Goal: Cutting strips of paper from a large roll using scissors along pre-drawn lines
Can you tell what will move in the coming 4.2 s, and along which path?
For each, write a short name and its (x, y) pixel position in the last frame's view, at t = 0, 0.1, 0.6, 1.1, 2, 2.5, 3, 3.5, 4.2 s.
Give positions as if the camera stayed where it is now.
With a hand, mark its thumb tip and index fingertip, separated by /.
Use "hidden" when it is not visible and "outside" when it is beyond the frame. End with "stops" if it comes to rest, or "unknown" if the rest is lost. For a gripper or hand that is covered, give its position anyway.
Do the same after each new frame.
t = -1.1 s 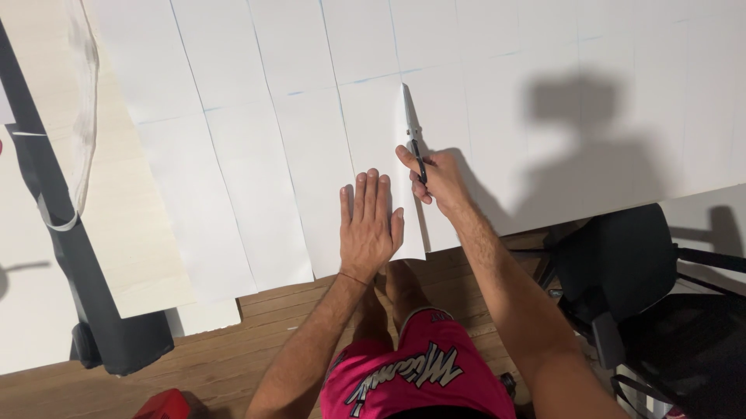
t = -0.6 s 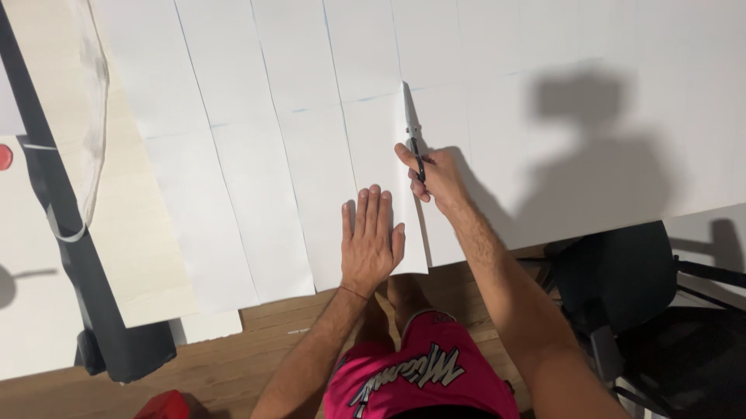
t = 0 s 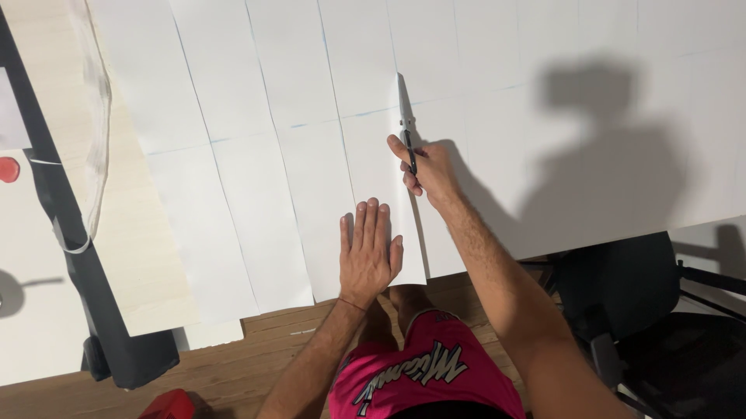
scissors with black handles: (407, 125) (408, 121) (406, 101) (404, 81) (394, 19) outside outside outside outside
left hand: (400, 238)/(385, 206) (400, 238)/(386, 205) (402, 236)/(388, 205) (403, 235)/(388, 204) (400, 230)/(384, 198) (400, 229)/(383, 198) (397, 222)/(383, 193) stops
right hand: (387, 136)/(403, 168) (387, 134)/(403, 165) (386, 113)/(404, 146) (384, 93)/(402, 125) (375, 38)/(399, 65) (371, 12)/(397, 42) outside/(392, 9) outside outside

